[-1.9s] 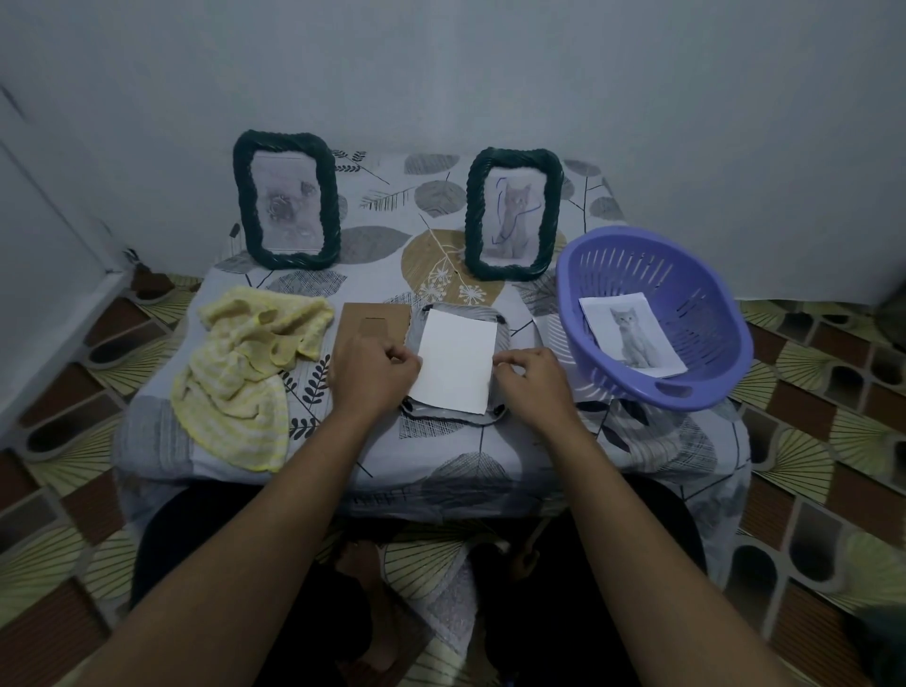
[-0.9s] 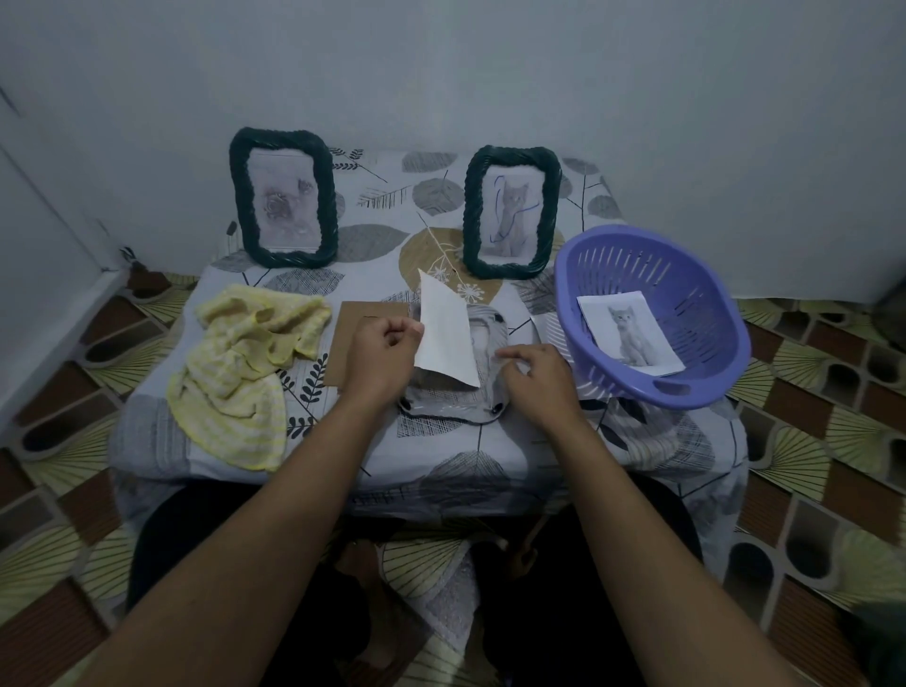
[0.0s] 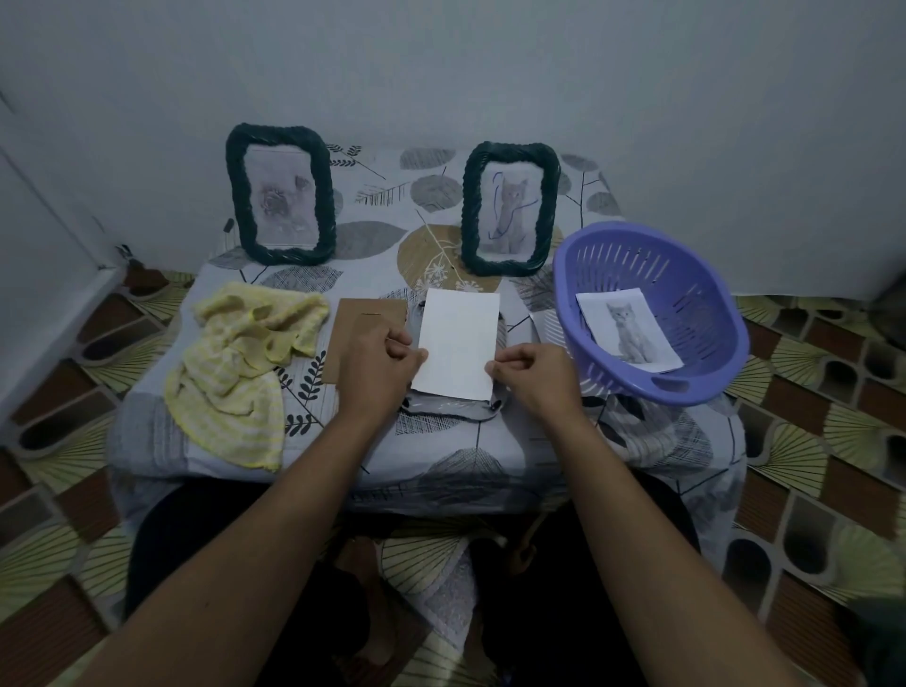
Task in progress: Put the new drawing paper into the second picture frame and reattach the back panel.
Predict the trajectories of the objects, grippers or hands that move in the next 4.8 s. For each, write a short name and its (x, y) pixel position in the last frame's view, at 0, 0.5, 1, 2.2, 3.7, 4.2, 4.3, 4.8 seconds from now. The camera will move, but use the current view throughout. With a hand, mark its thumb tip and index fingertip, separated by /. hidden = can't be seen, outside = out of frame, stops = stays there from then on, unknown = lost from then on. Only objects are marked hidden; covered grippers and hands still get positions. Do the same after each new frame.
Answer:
brown cardboard back panel: (362, 326) (362, 326) (362, 326) (364, 342) (459, 336) (455, 347) (454, 349) (453, 359)
left hand: (422, 350)/(408, 346) (428, 360)/(408, 350) (433, 364)/(409, 348) (355, 345)/(325, 359) (432, 340)/(419, 339) (427, 353)/(415, 349) (428, 355)/(416, 352) (430, 362)/(417, 358)
right hand: (489, 366)/(496, 360) (486, 372)/(494, 363) (480, 378)/(495, 365) (400, 359)/(387, 353) (489, 349)/(494, 333) (487, 362)/(495, 344) (487, 363)/(495, 346) (491, 374)/(490, 361)

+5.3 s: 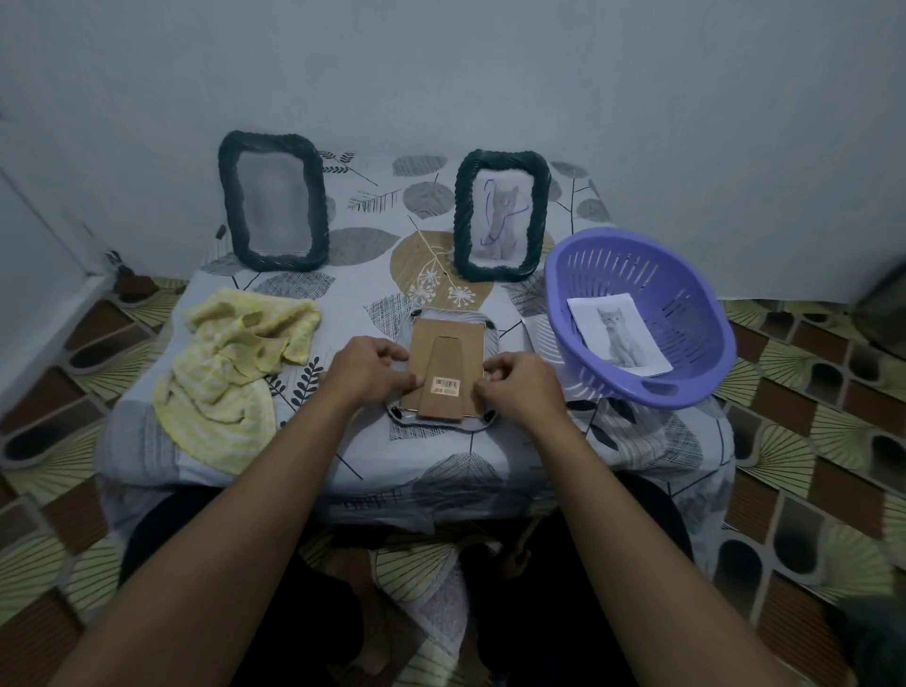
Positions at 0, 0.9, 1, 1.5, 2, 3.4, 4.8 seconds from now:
left hand: (422, 378)/(405, 356) (415, 347)/(414, 344) (414, 335)/(413, 334) (419, 318)/(417, 312) (410, 315)/(419, 317) (433, 375)/(393, 325) (432, 376)/(393, 326)
right hand: (481, 383)/(482, 367) (452, 357)/(459, 326) (452, 358)/(459, 327) (453, 359)/(458, 328) (453, 360)/(458, 328) (463, 346)/(463, 321) (468, 338)/(485, 324)

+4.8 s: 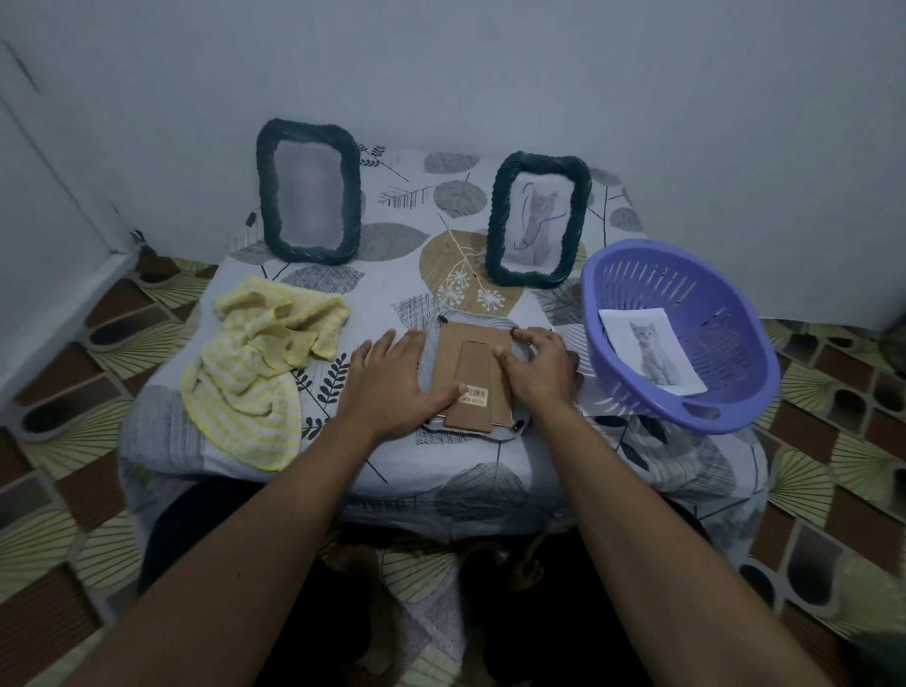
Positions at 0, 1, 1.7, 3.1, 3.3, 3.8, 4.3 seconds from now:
left hand: (462, 381)/(422, 327) (445, 386)/(438, 336) (448, 420)/(442, 392) (450, 395)/(441, 391) (443, 362)/(432, 337) (463, 380)/(424, 333) (463, 381)/(423, 333)
right hand: (497, 344)/(515, 331) (489, 364)/(494, 336) (488, 365)/(495, 337) (488, 364)/(494, 337) (488, 365)/(494, 337) (489, 368)/(492, 340) (509, 417)/(524, 399)

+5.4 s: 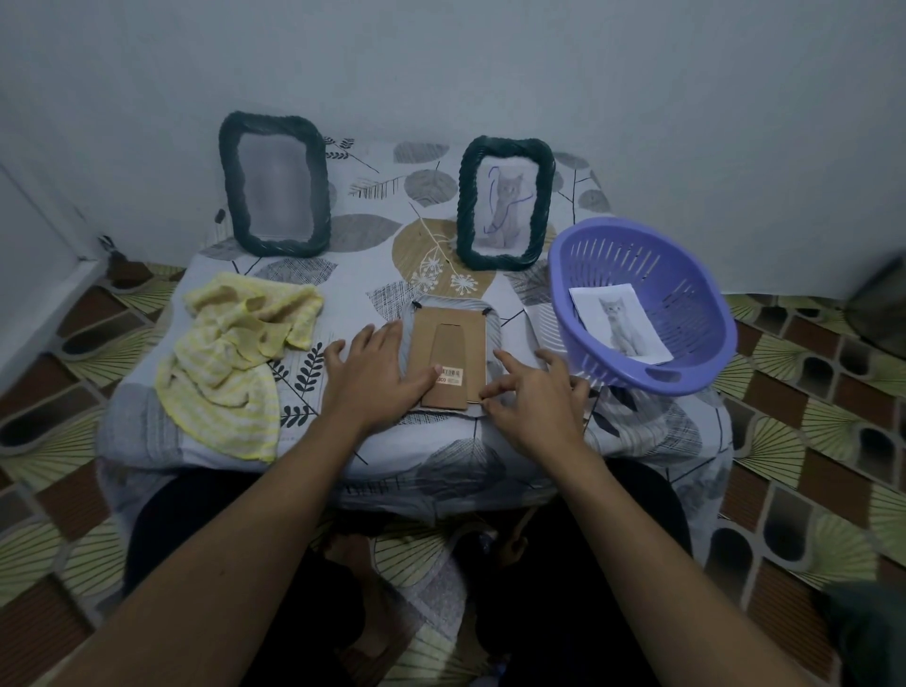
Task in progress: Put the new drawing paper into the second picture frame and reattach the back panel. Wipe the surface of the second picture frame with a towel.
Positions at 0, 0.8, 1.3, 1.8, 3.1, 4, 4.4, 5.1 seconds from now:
white drawing paper with flower print: hidden hidden hidden hidden (409, 344) hidden hidden (422, 325)
brown cardboard back panel: (447, 357) (445, 356) (436, 353) (403, 336) hidden hidden hidden hidden
gray picture frame: (449, 357) (447, 356) (437, 353) (406, 333) (410, 349) (423, 332) (440, 350) (423, 334)
yellow striped towel: (231, 357) (231, 357) (231, 357) (231, 357) (234, 345) (370, 357) (391, 366) (381, 378)
left hand: (436, 361)/(397, 319) (437, 363)/(391, 338) (396, 342)/(394, 329) (385, 293)/(388, 284) (284, 331)/(266, 315) (395, 304)/(367, 265) (410, 350)/(405, 294) (374, 311)/(361, 286)
right hand: (488, 396)/(481, 387) (460, 358)/(463, 336) (453, 357)/(448, 338) (425, 314)/(416, 306) (443, 311)/(425, 313) (422, 292)/(386, 298) (445, 296)/(413, 309) (458, 287)/(431, 294)

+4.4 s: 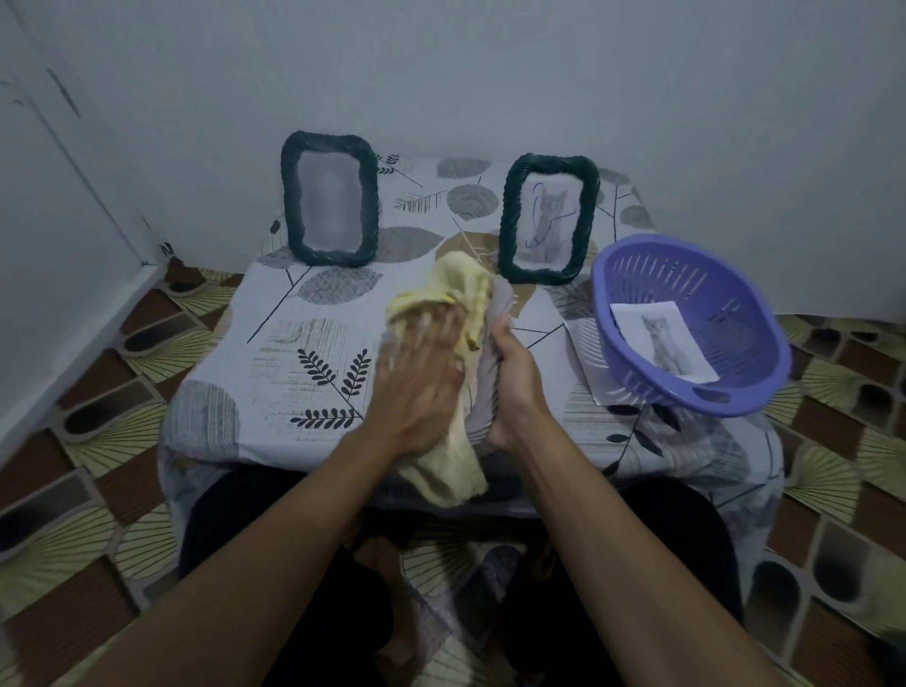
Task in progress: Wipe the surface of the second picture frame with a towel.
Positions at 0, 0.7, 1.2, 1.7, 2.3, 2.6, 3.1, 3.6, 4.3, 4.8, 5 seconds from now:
white drawing paper with flower print: hidden (467, 337) (468, 341) (460, 338) (470, 340) (463, 344) (452, 325) (476, 320) (472, 318) (488, 284) (486, 317)
gray picture frame: (483, 361) (466, 345) (467, 350) (458, 343) (467, 348) (461, 353) (442, 356) (476, 327) (470, 337) (494, 314) (485, 327)
yellow striped towel: (440, 375) (427, 387) (439, 417) (406, 392) (421, 402) (411, 385) (410, 340) (428, 370) (424, 356) (442, 370) (423, 361)
left hand: (455, 360)/(452, 306) (422, 321)/(409, 297) (407, 329)/(419, 370) (409, 341)/(350, 288) (422, 341)/(393, 291) (398, 304)/(396, 296) (420, 293)/(388, 250) (432, 320)/(404, 286) (453, 329)/(424, 275) (489, 386)/(490, 326) (451, 352)/(433, 299)
right hand: (491, 309)/(456, 321) (505, 301)/(475, 307) (521, 318)/(501, 307) (508, 309)/(480, 316) (516, 305)/(490, 306) (500, 320)/(477, 315) (485, 310)/(465, 310) (527, 285)/(498, 288) (500, 290)/(474, 298) (534, 294)/(503, 293) (534, 293)/(502, 290)

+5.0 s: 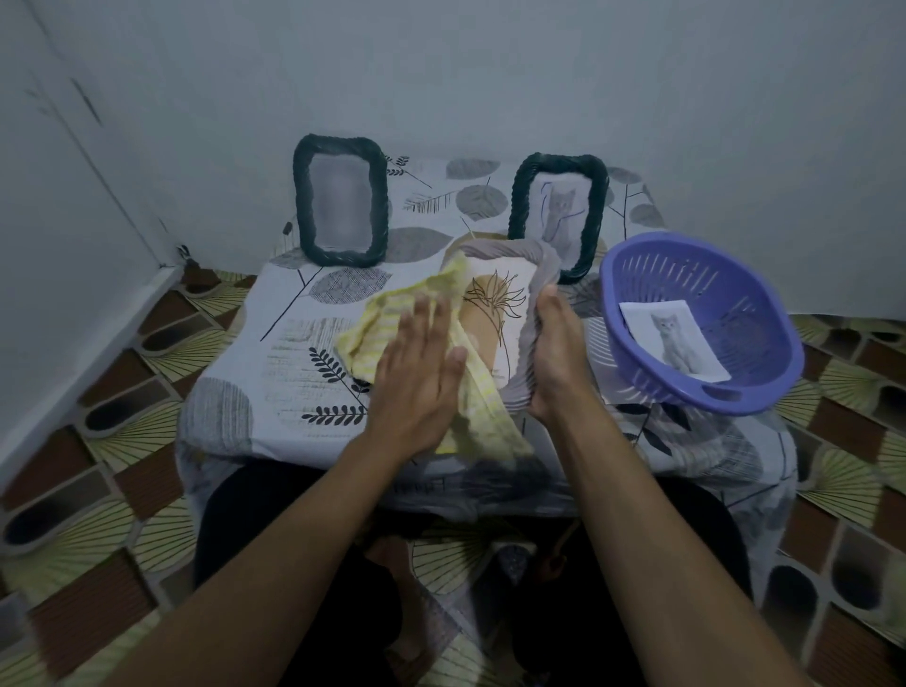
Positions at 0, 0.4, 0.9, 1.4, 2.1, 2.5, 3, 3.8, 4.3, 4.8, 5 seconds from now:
white drawing paper with flower print: (494, 314) (459, 322) (480, 323) (469, 339) (487, 352) (502, 375) (487, 333) (460, 353) (478, 347) (475, 349) (491, 347)
gray picture frame: (493, 324) (453, 342) (479, 330) (452, 362) (476, 364) (492, 376) (473, 333) (456, 354) (473, 350) (472, 349) (484, 353)
yellow striped towel: (430, 357) (419, 339) (442, 394) (431, 351) (431, 361) (432, 365) (418, 339) (407, 309) (402, 333) (394, 323) (396, 330)
left hand: (459, 349)/(441, 296) (409, 271)/(387, 233) (428, 342)/(433, 339) (404, 290)/(400, 283) (417, 297)/(422, 307) (421, 290)/(412, 340) (368, 282)/(368, 309) (393, 280)/(357, 259) (435, 307)/(402, 260) (419, 290)/(381, 265) (470, 318)/(427, 272)
right hand: (541, 290)/(510, 288) (503, 304)/(476, 299) (535, 293)/(506, 290) (499, 317)/(468, 317) (506, 303)/(480, 311) (514, 289)/(495, 311) (552, 301)/(513, 303) (518, 309)/(490, 315) (535, 305)/(513, 313) (537, 301)/(509, 313) (522, 294)/(487, 313)

